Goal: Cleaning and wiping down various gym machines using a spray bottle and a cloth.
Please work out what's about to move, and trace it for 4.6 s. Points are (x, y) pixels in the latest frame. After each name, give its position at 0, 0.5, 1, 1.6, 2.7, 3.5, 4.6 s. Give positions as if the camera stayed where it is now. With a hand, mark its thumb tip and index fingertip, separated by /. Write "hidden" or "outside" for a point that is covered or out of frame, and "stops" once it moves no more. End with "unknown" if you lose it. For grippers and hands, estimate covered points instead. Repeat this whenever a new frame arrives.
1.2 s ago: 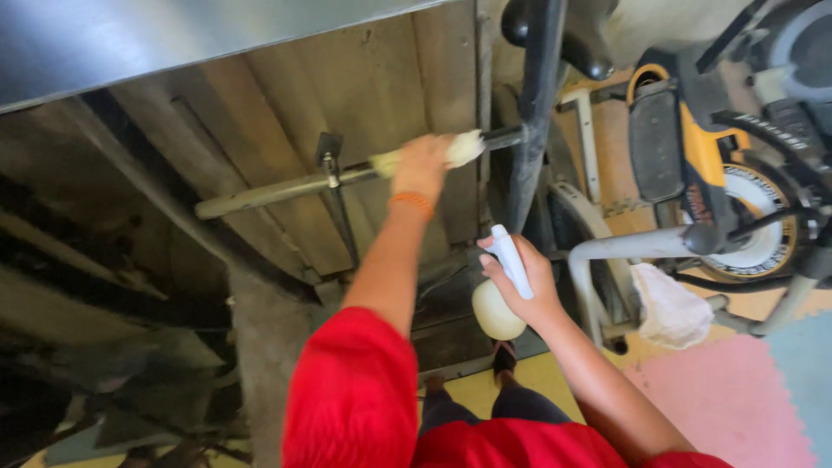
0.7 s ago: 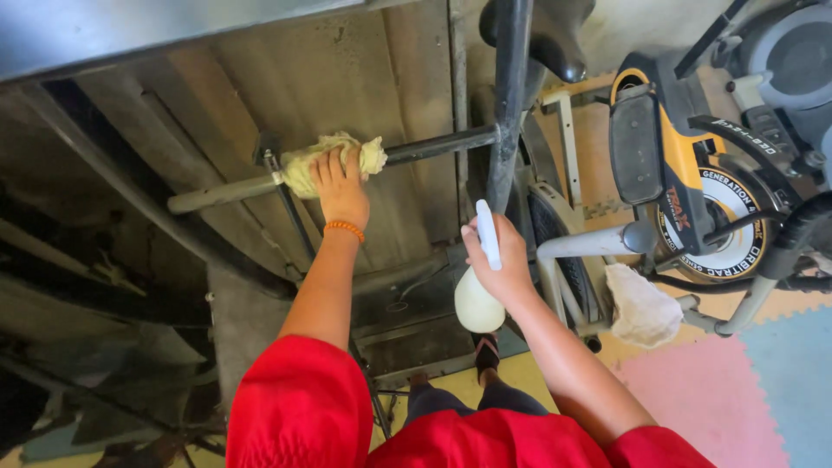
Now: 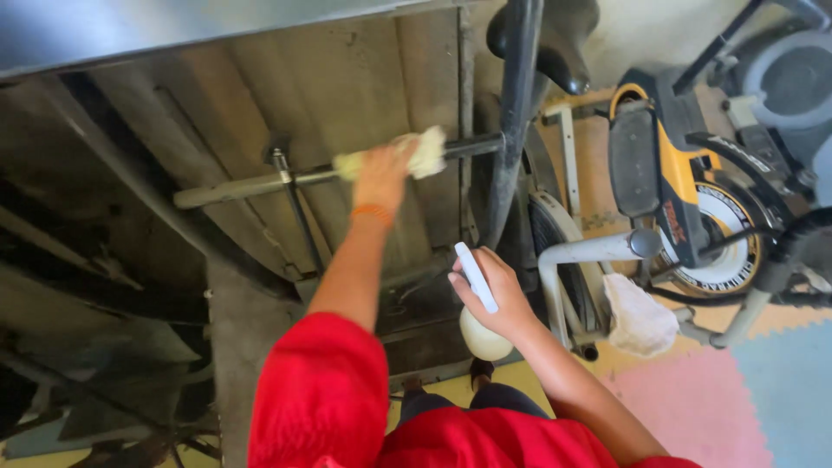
pale yellow cloth: (397, 156) (399, 157) (342, 178) hidden (223, 115) (227, 129) (189, 102)
white spray bottle: (482, 312) (483, 281) (445, 207) (441, 170) (454, 182) (380, 200) (388, 192)
left hand: (404, 167)/(412, 139) (421, 178)/(424, 145) (354, 196)/(342, 174) (361, 52)/(344, 45) (205, 115)/(192, 97) (216, 154)/(211, 143) (190, 111)/(190, 108)
right hand: (451, 278)/(455, 269) (463, 249)/(467, 230) (425, 191)/(425, 145) (431, 175)/(433, 135) (438, 179)/(437, 138) (356, 194)/(351, 155) (367, 183)/(355, 152)

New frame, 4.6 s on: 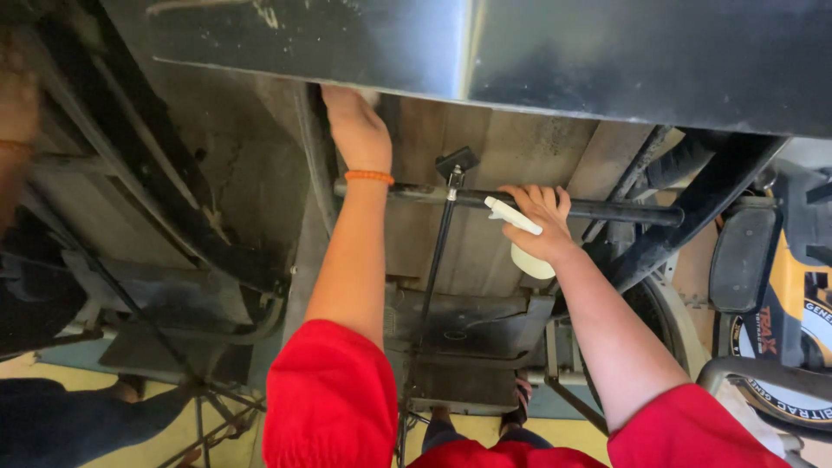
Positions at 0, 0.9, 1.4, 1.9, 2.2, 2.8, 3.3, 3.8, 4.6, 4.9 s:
pale yellow cloth: (365, 96) (416, 188) (380, 181) (436, 187) (370, 174) (269, 127) (432, 209) (428, 188) (495, 307) (514, 303)
white spray bottle: (528, 241) (523, 240) (522, 240) (520, 243) (520, 240) (519, 238) (519, 236) (516, 237) (527, 266) (525, 253)
left hand: (365, 105)/(362, 102) (431, 212)/(435, 189) (362, 195)/(358, 171) (420, 194)/(423, 182) (389, 205)/(373, 180) (313, 160)/(295, 110) (437, 231)/(434, 222) (460, 215)/(463, 194) (528, 277)/(508, 212) (535, 269)/(507, 219)
right hand: (510, 226)/(503, 189) (501, 228)/(497, 188) (499, 231)/(496, 189) (500, 235)/(497, 190) (500, 232)/(498, 187) (502, 229)/(498, 188) (498, 230)/(496, 185) (496, 230)/(496, 185) (508, 245)/(517, 219) (509, 252)/(510, 222)

